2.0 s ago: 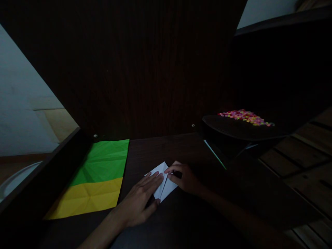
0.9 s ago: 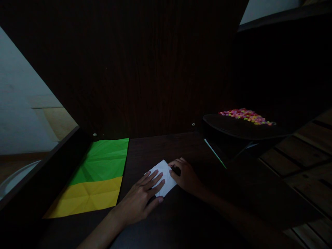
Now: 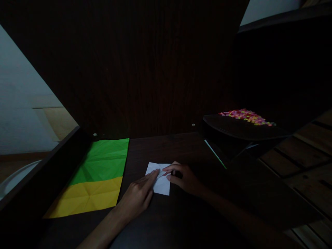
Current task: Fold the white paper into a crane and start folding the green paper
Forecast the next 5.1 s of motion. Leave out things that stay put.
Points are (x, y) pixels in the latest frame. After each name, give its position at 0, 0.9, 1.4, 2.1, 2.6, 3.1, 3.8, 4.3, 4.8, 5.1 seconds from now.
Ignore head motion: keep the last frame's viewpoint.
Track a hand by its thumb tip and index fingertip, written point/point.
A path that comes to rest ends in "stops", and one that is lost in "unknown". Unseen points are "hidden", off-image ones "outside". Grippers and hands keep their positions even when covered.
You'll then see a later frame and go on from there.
folded white paper: (159, 178) (161, 181) (162, 179) (164, 192) (165, 194) (167, 191) (168, 189) (169, 189) (165, 191) (165, 194)
left hand: (149, 189)/(160, 170) (155, 179)/(159, 178) (159, 188)/(161, 177) (157, 188)/(159, 192) (157, 185)/(161, 179) (157, 184)/(160, 183) (161, 199)/(166, 186) (161, 201)/(166, 187) (160, 192)/(163, 186) (160, 197)/(164, 188)
right hand: (168, 178)/(162, 172) (166, 174)/(164, 169) (168, 173)/(167, 169) (168, 181)/(164, 175) (169, 176)/(163, 174) (172, 172)/(166, 176) (167, 176)/(163, 173) (168, 177)/(163, 166) (168, 179)/(164, 169) (167, 182)/(166, 172)

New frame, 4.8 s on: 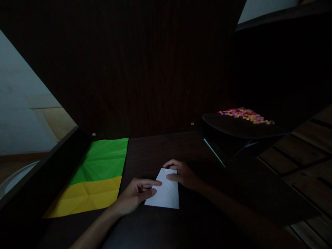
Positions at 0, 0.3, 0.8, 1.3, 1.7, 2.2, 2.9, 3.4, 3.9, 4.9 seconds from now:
folded white paper: (164, 190) (164, 193) (159, 176) (159, 179) (158, 180) (158, 178) (158, 181) (159, 183) (157, 182) (155, 179)
left hand: (160, 191)/(162, 185) (159, 196)/(163, 187) (155, 184)/(155, 172) (159, 188)/(155, 165) (155, 182)/(156, 172) (155, 183)/(155, 169) (158, 187)/(159, 178) (161, 192)/(158, 186) (161, 188)/(157, 183) (156, 182)/(154, 173)
right hand: (167, 178)/(163, 168) (166, 181)/(165, 171) (166, 176)/(166, 155) (165, 179)/(162, 172) (169, 178)/(163, 178) (168, 185)/(163, 180) (164, 178)/(163, 176) (162, 180)/(164, 171) (161, 180)/(163, 168) (162, 180)/(160, 170)

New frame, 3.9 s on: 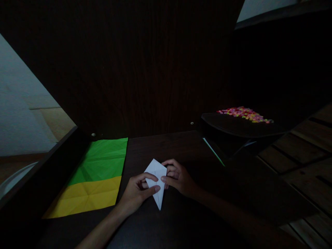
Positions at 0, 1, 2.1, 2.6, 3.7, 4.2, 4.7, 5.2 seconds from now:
left hand: (161, 188)/(157, 182) (156, 182)/(154, 173) (153, 184)/(159, 182) (157, 187)/(158, 188) (158, 184)/(158, 187) (159, 184)/(158, 181) (159, 184)/(162, 179) (155, 187)/(162, 180)
right hand: (161, 180)/(163, 167) (162, 180)/(160, 169) (164, 185)/(162, 180) (163, 183)/(165, 179) (161, 180)/(164, 179) (161, 181)/(163, 179) (161, 181)/(163, 175) (162, 177)/(162, 175)

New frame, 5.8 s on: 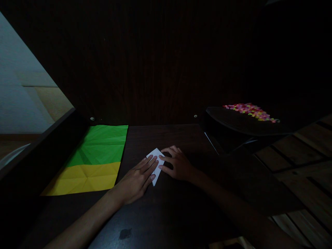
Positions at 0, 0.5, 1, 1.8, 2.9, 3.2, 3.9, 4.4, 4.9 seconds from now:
folded white paper: (155, 165) (156, 164) (156, 164) (156, 164) (156, 167) (156, 171) (157, 176) stops
left hand: (154, 177)/(162, 162) (154, 182)/(162, 163) (155, 178)/(160, 160) (154, 174)/(157, 158) (153, 165)/(155, 161) (151, 166)/(151, 153) (153, 166)/(156, 163) (150, 169)/(156, 167) (152, 175)/(156, 170)
right hand: (160, 168)/(158, 159) (159, 179)/(157, 157) (159, 177)/(157, 157) (157, 172)/(156, 157) (158, 166)/(153, 163) (160, 166)/(157, 164) (161, 166)/(156, 160) (161, 167)/(158, 169) (159, 173)/(157, 171)

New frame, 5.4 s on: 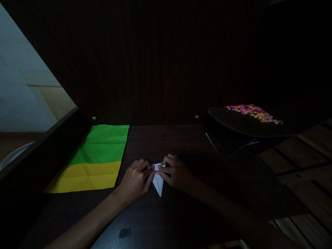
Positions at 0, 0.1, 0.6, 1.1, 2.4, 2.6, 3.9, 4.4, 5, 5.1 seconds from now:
left hand: (154, 172)/(155, 171) (154, 172)/(155, 171) (157, 171)/(154, 172) (156, 172)/(156, 169) (154, 172)/(155, 157) (153, 170)/(154, 156) (154, 168)/(156, 158) (154, 168)/(153, 151) stops
right hand: (158, 172)/(158, 172) (158, 172)/(157, 171) (161, 175)/(157, 172) (161, 179)/(156, 176) (162, 165)/(158, 160) (163, 164)/(159, 160) (161, 166)/(158, 159) (161, 167)/(158, 160) (161, 168)/(156, 162) (161, 168)/(156, 162)

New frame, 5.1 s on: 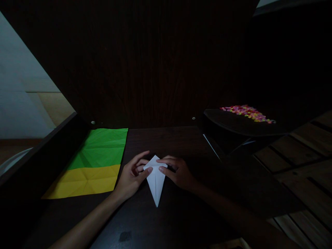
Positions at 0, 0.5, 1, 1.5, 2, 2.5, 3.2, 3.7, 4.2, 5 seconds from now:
folded white paper: (156, 178) (157, 174) (156, 175) (156, 176) (156, 176) (157, 181) (157, 188) (163, 189) (156, 183) (159, 184)
left hand: (153, 168)/(150, 152) (154, 170)/(155, 159) (154, 169)/(155, 162) (152, 168)/(156, 166) (152, 167)/(152, 157) (155, 170)/(157, 162) (156, 175)/(156, 172) (159, 181)/(159, 174) (156, 170)/(155, 171) (154, 169)/(155, 176)
right hand: (160, 169)/(154, 163) (160, 169)/(156, 160) (158, 169)/(154, 162) (158, 167)/(156, 165) (159, 166)/(160, 154) (159, 168)/(157, 166) (157, 172)/(160, 176) (161, 174)/(163, 176) (165, 159)/(164, 173) (161, 167)/(164, 174)

